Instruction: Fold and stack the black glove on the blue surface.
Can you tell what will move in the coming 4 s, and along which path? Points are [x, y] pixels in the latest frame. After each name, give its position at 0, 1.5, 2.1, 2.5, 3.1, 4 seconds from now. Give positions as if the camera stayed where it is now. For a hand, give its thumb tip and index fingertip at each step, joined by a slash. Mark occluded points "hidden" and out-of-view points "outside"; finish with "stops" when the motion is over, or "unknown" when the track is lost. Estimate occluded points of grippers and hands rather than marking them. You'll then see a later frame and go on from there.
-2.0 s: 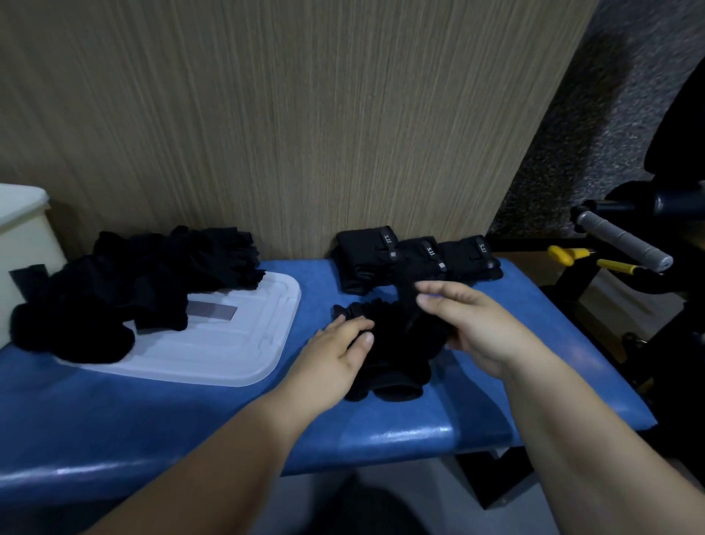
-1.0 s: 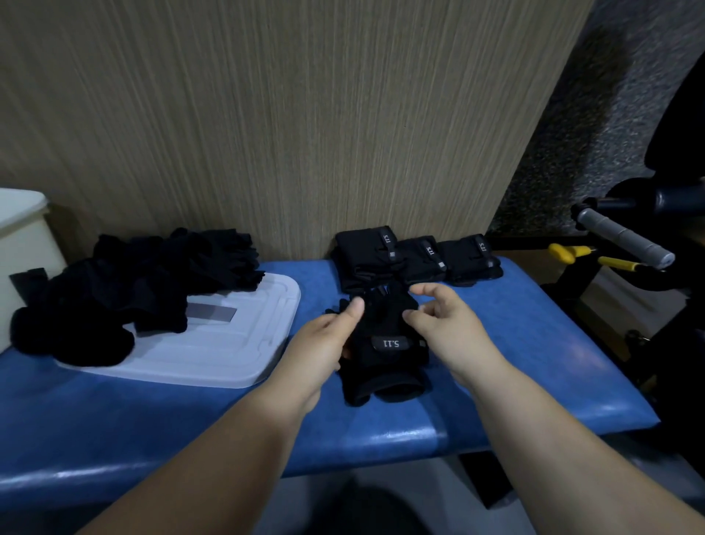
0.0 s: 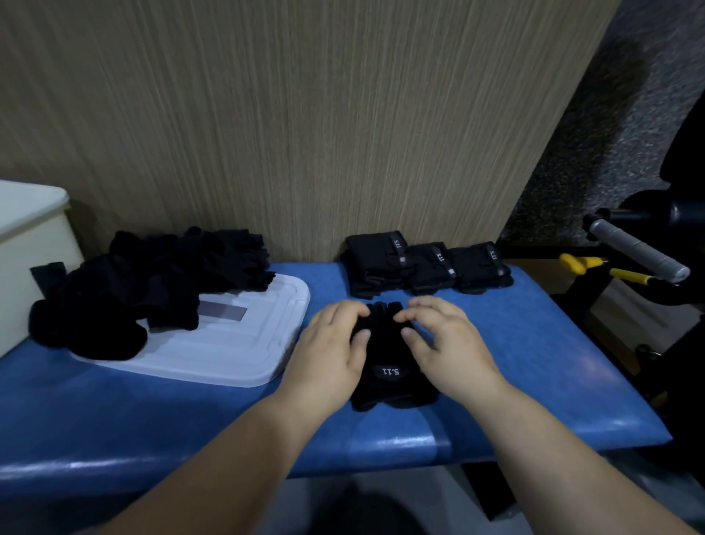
pair of black fingerless gloves: [388, 355] [388, 346] [387, 340] [395, 348] [386, 356] [385, 328]
left hand: [363, 325]/[367, 308] [363, 354]/[369, 345] [362, 334]/[338, 300] [377, 349]/[387, 319] [377, 357]/[379, 323] [376, 319]/[348, 294]
right hand: [405, 327]/[396, 314] [427, 394]/[397, 346] [404, 337]/[409, 349] [406, 345]/[426, 307] [397, 347]/[393, 315] [391, 326]/[412, 310]

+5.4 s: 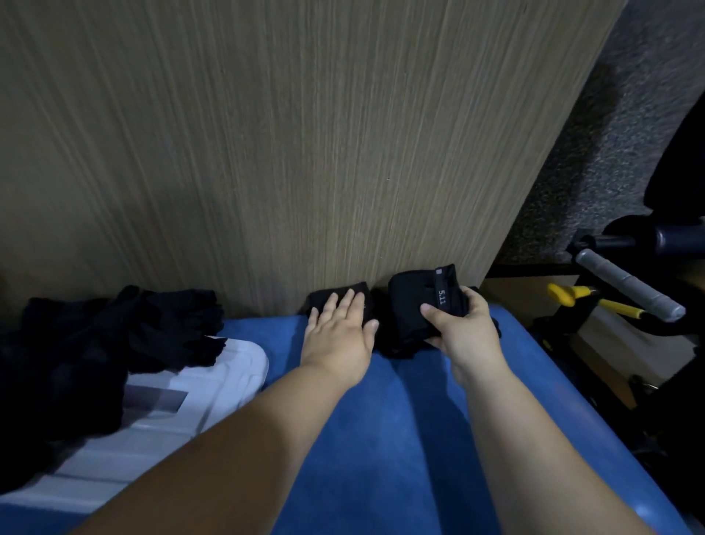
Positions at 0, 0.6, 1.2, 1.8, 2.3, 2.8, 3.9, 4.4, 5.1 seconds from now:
pair of black fingerless gloves: [421, 304] [400, 305] [397, 307] [409, 302] stops
black fingerless glove: hidden hidden hidden hidden [162, 336] [173, 325] [328, 471] [338, 483] [351, 454]
left hand: [370, 315]/[358, 289] [376, 323]/[369, 292] [380, 317]/[372, 286] [227, 370]/[222, 343] [103, 405]/[104, 360] [109, 392]/[107, 355] [312, 473]/[323, 453] [326, 492]/[318, 487] [341, 473]/[323, 455]
right hand: [422, 304]/[448, 284] [407, 306]/[418, 271] [404, 305]/[411, 285] [294, 356]/[292, 357] [164, 364]/[187, 318] [205, 331]/[202, 326] [365, 462]/[346, 459] [358, 528]/[350, 487] [381, 452]/[391, 459]

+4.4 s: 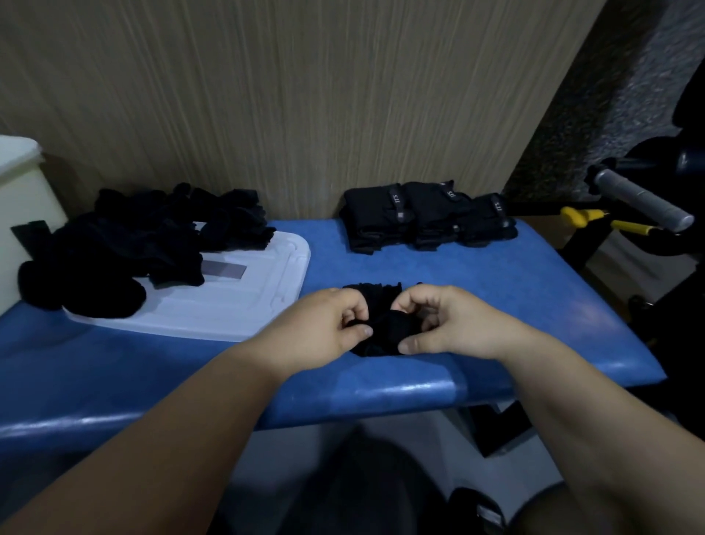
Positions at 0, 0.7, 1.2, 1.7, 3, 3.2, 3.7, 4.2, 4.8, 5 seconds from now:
black fingerless glove: [381, 320] [388, 300] [386, 289] [394, 296] [407, 298] [388, 305] [371, 297] [393, 307] [448, 283] [458, 294]
left hand: [371, 327]/[365, 323] [383, 314]/[370, 298] [368, 296]/[355, 296] [387, 297]/[372, 287] [379, 284]/[390, 292] [401, 262]/[398, 289] [358, 290]/[372, 282] [400, 262]/[408, 273] [438, 248]/[443, 251] [445, 259]/[430, 245]
right hand: [397, 349]/[391, 321] [414, 304]/[425, 301] [419, 298]/[428, 301] [405, 297]/[414, 300] [429, 284]/[420, 266] [404, 288]/[398, 265] [446, 270]/[444, 261] [430, 265]/[409, 285] [492, 257]/[487, 241] [508, 267]/[505, 238]

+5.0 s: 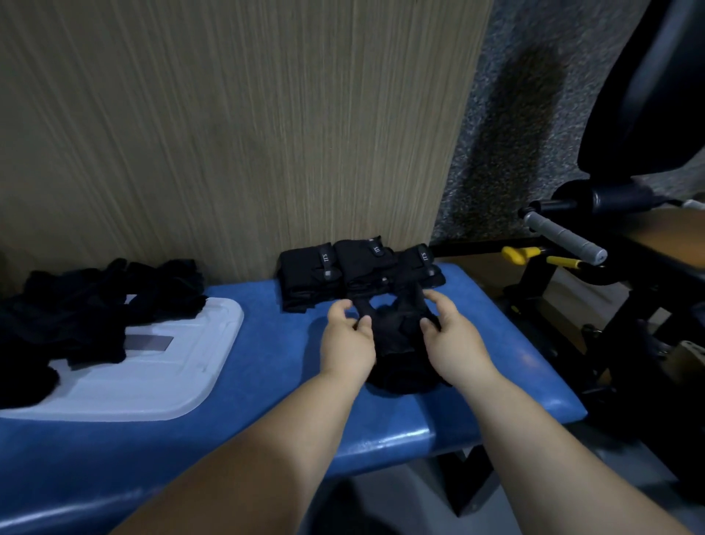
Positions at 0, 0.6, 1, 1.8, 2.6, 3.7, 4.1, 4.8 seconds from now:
black fingerless glove: [399, 342] [401, 351] [389, 348] [424, 345] stops
black fingerless glove: hidden hidden hidden [60, 344] [115, 327] [290, 340] [303, 351] [292, 361]
left hand: [366, 313]/[354, 300] [396, 353]/[383, 324] [367, 352]/[351, 318] [73, 358]/[66, 338] [116, 346]/[121, 318] [274, 352]/[261, 356] [299, 360]/[278, 381] [281, 339]/[285, 336]
right hand: [424, 316]/[420, 289] [405, 344]/[407, 314] [391, 329]/[391, 301] [137, 348]/[145, 329] [150, 329]/[147, 335] [315, 348]/[325, 351] [344, 338]/[337, 329] [346, 308]/[335, 326]

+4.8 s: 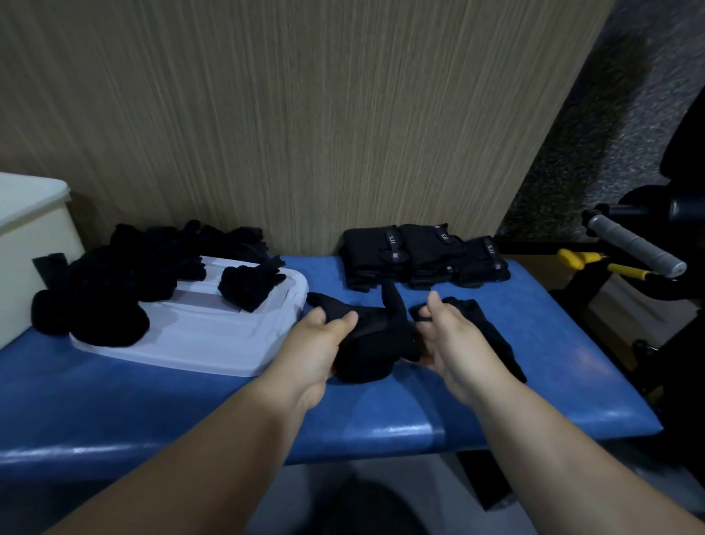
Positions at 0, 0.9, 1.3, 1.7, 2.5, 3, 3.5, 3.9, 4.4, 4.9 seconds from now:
black fingerless glove: [485, 335] [485, 335] [485, 335] [485, 335] [463, 343] [455, 340] [388, 351] [387, 344] [382, 338] [387, 343]
black fingerless glove: [370, 336] [382, 354] [379, 350] [378, 349] [395, 347] [389, 344] [379, 395] stops
left hand: [357, 314]/[359, 311] [361, 325]/[334, 278] [376, 336]/[377, 308] [371, 347]/[371, 315] [393, 353]/[403, 325] [394, 351]/[401, 326] [354, 307]/[369, 322] [361, 318]/[353, 330] [350, 308]/[335, 283] [357, 319]/[364, 296]
right hand: [425, 291]/[409, 308] [405, 323]/[407, 296] [381, 347]/[383, 310] [388, 354]/[384, 315] [484, 332]/[502, 353] [451, 308]/[462, 298] [367, 302]/[378, 291] [407, 313]/[414, 316] [401, 325]/[406, 310] [403, 324]/[406, 313]

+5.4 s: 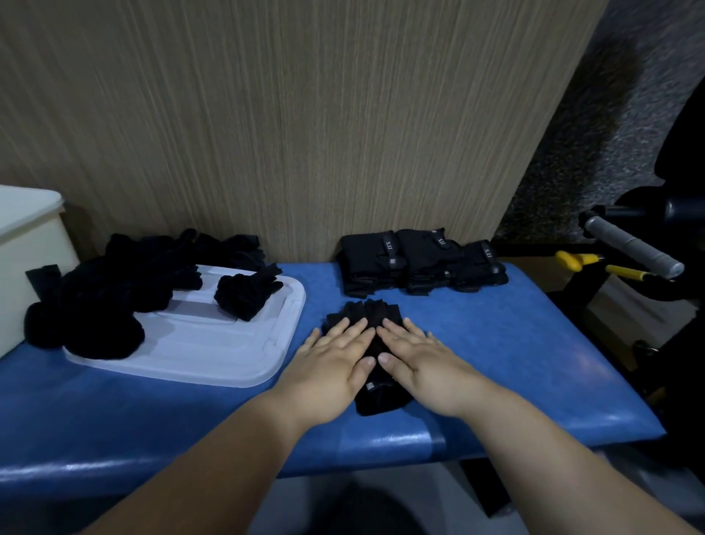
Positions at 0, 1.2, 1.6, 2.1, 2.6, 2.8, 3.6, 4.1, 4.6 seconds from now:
black fingerless glove: [374, 349] [387, 345] [389, 341] [388, 342] [391, 346] [396, 348] [389, 354] [395, 353] [431, 308]
left hand: [371, 353]/[375, 320] [372, 372]/[379, 359] [361, 330]/[372, 324] [362, 332]/[347, 303] [373, 331]/[379, 300] [391, 349]/[388, 314] [381, 354]/[358, 311] [391, 353]/[348, 313] [412, 306]/[381, 286]
right hand: [380, 354]/[377, 323] [429, 404]/[396, 348] [408, 349]/[408, 330] [404, 330]/[404, 333] [412, 336]/[425, 299] [411, 336]/[398, 298] [398, 343]/[406, 336] [400, 348]/[430, 319] [443, 299]/[449, 306]

